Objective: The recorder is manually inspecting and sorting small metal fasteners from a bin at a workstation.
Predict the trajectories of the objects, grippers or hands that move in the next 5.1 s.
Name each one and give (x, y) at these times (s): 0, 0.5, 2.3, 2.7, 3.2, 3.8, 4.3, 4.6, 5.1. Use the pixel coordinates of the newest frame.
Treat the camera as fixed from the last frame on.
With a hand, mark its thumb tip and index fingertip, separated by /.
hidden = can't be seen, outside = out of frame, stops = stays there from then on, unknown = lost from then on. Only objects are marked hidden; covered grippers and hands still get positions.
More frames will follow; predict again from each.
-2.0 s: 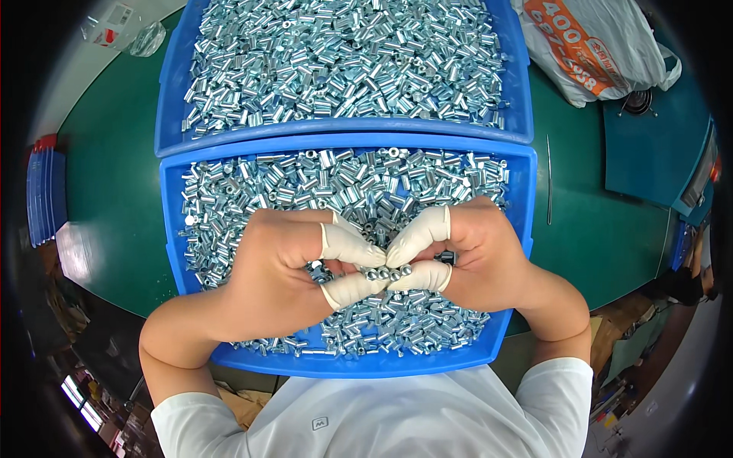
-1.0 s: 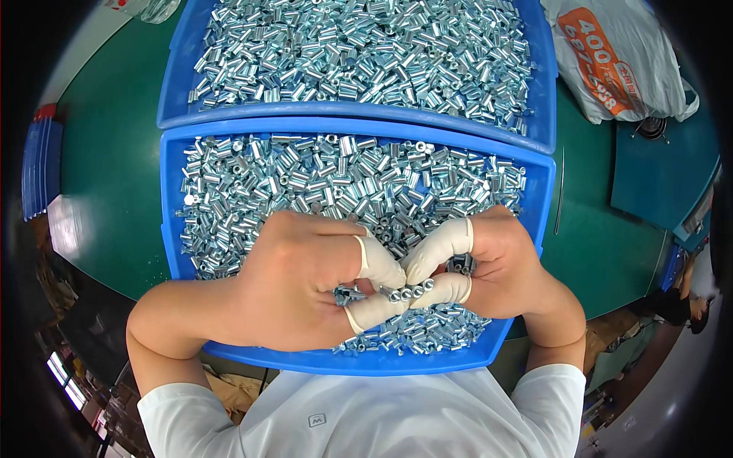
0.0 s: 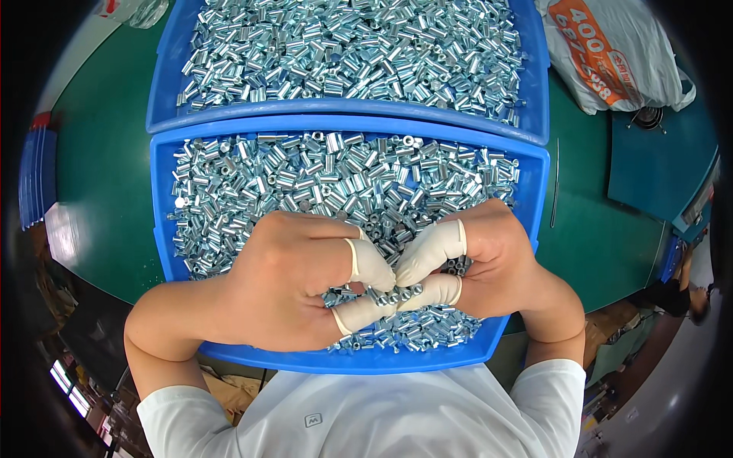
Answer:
left hand: (384, 307)/(383, 283) (380, 309)/(375, 285) (279, 82)/(262, 29) (296, 142)/(295, 116) (306, 224)/(312, 191) (306, 219)/(323, 203) (301, 212)/(318, 202) (286, 205)/(298, 195) (282, 202)/(293, 202)
right hand: (407, 311)/(408, 280) (400, 309)/(405, 282) (443, 178)/(442, 120) (453, 190)/(456, 157) (461, 214)/(465, 187) (422, 221)/(413, 197) (401, 209)/(386, 195) (401, 213)/(384, 204) (417, 204)/(394, 194)

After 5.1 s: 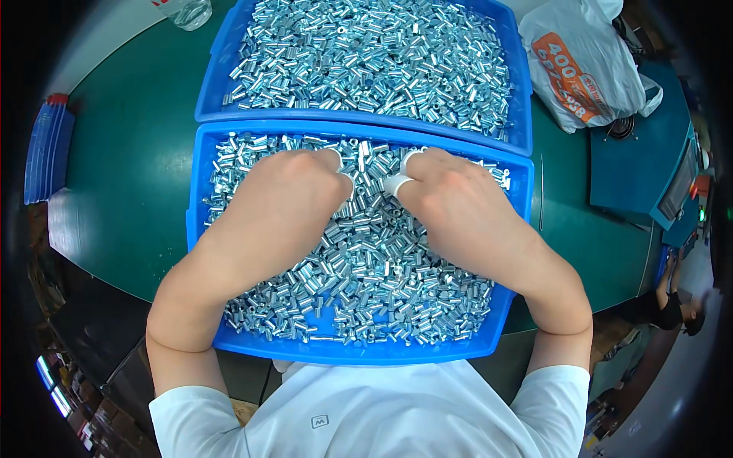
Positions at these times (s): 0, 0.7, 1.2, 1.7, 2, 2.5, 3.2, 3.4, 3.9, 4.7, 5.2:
bunch of small silver fasteners: hidden hidden (397, 232) (406, 235) (407, 237) (414, 242) (417, 230) (419, 232) (412, 245) (417, 286) (418, 289)
left hand: (314, 199)/(324, 199) (318, 215)/(342, 207) (377, 247)/(380, 231) (395, 253)/(402, 228) (393, 253)/(401, 226) (400, 257)/(403, 232) (402, 244)/(408, 215) (401, 249)/(408, 221) (398, 263)/(403, 243) (401, 297)/(399, 279) (401, 298)/(399, 281)
right hand: (428, 206)/(409, 197) (415, 207)/(399, 199) (427, 238)/(411, 226) (411, 245)/(413, 228) (414, 246)/(412, 224) (418, 253)/(410, 233) (426, 242)/(410, 219) (427, 241)/(412, 221) (421, 254)/(412, 239) (421, 288)/(420, 274) (425, 287)/(422, 276)

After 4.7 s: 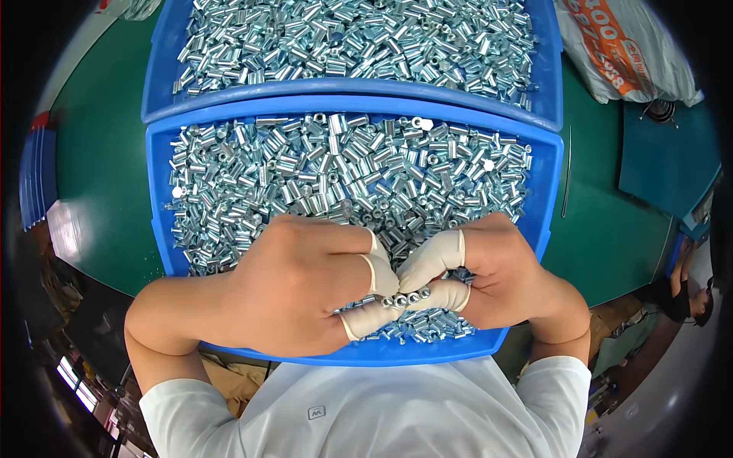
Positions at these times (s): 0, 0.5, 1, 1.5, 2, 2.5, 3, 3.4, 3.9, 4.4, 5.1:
bunch of small silver fasteners: (407, 298) (407, 301) (406, 297) (410, 300) (410, 291) (406, 277) (401, 269) (399, 261) (382, 239) hidden hidden
left hand: (387, 309)/(383, 291) (387, 309)/(383, 293) (389, 306)/(386, 287) (388, 309)/(385, 291) (394, 304)/(390, 286) (391, 298)/(383, 274) (385, 290)/(379, 268) (383, 277)/(376, 258) (390, 253)/(380, 235) (272, 52)/(262, 24) (338, 216)/(356, 191)
right hand: (413, 298)/(410, 284) (418, 295)/(412, 287) (417, 293)/(412, 281) (418, 295)/(413, 287) (413, 304)/(415, 281) (412, 297)/(408, 270) (409, 292)/(404, 263) (410, 274)/(410, 254) (452, 206)/(468, 136) (461, 193)/(463, 122) (434, 192)/(404, 163)

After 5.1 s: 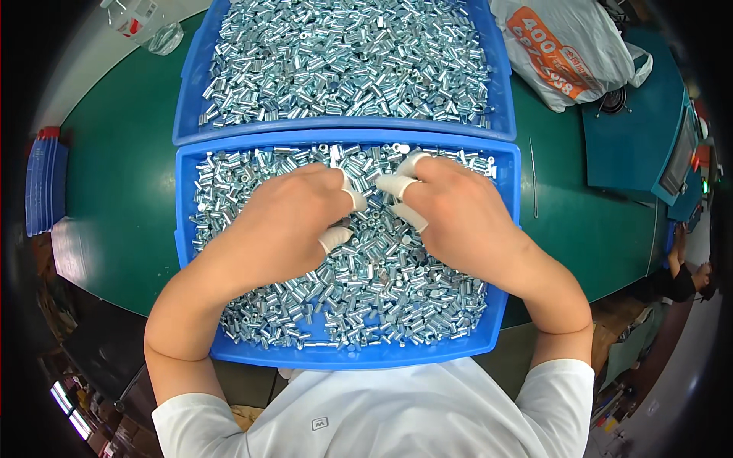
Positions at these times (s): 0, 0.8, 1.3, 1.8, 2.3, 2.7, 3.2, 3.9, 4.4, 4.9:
bunch of small silver fasteners: hidden hidden hidden hidden hidden hidden hidden hidden (419, 212) (396, 239)
left hand: (339, 230)/(354, 207) (328, 219)/(349, 202) (330, 226)/(348, 211) (333, 222)/(347, 203) (332, 220)/(351, 199) (325, 221)/(345, 206) (326, 225)/(340, 208) (332, 219)/(340, 204) (339, 217)/(349, 205) (385, 252)/(386, 232)
right hand: (417, 207)/(391, 183) (434, 224)/(428, 217) (419, 230)/(422, 223) (440, 214)/(430, 203) (459, 198)/(449, 186) (458, 200)/(451, 188) (453, 192)/(432, 187) (436, 201)/(413, 190) (426, 220)/(420, 203) (401, 248)/(399, 231)

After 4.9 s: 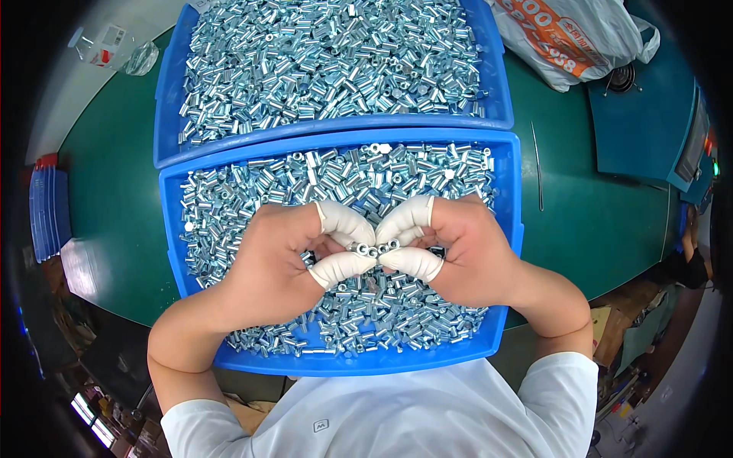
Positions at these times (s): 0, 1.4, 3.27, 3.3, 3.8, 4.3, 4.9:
bunch of small silver fasteners: (377, 248) (388, 294) (386, 296) (386, 296) (387, 297) (385, 283) (376, 236)
left hand: (366, 263)/(365, 242) (375, 307)/(369, 292) (375, 314)/(368, 288) (374, 314)/(367, 289) (374, 313)/(367, 290) (374, 300)/(365, 277) (364, 248)/(358, 228)
right hand: (383, 258)/(379, 240) (392, 301)/(393, 282) (392, 304)/(389, 282) (392, 305)/(389, 282) (392, 307)/(389, 284) (388, 293)/(386, 272) (391, 252)/(385, 236)

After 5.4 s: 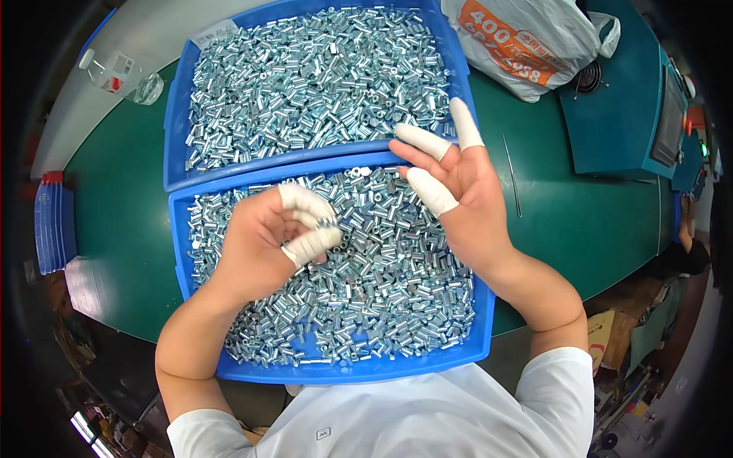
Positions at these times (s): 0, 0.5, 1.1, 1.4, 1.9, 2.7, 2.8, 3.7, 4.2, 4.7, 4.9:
bunch of small silver fasteners: hidden hidden hidden hidden hidden hidden hidden (392, 202) (392, 227) (384, 211) (381, 205)
left hand: (332, 234)/(325, 217) (279, 172)/(281, 150) (306, 229)/(312, 206) (299, 221)/(300, 199) (302, 225)/(308, 202) (302, 221)/(310, 211) (305, 222)/(311, 212) (306, 224)/(305, 213) (312, 234)/(313, 221) (320, 238)/(323, 224) (320, 235)/(321, 224)
right hand: (412, 171)/(445, 103) (397, 212)/(381, 183) (405, 219)/(387, 203) (403, 219)/(391, 209) (402, 217)/(384, 204) (399, 236)/(372, 224) (389, 239)/(371, 230) (392, 213)/(384, 197) (386, 236)/(393, 223) (390, 212)/(373, 213) (382, 212)/(371, 205)

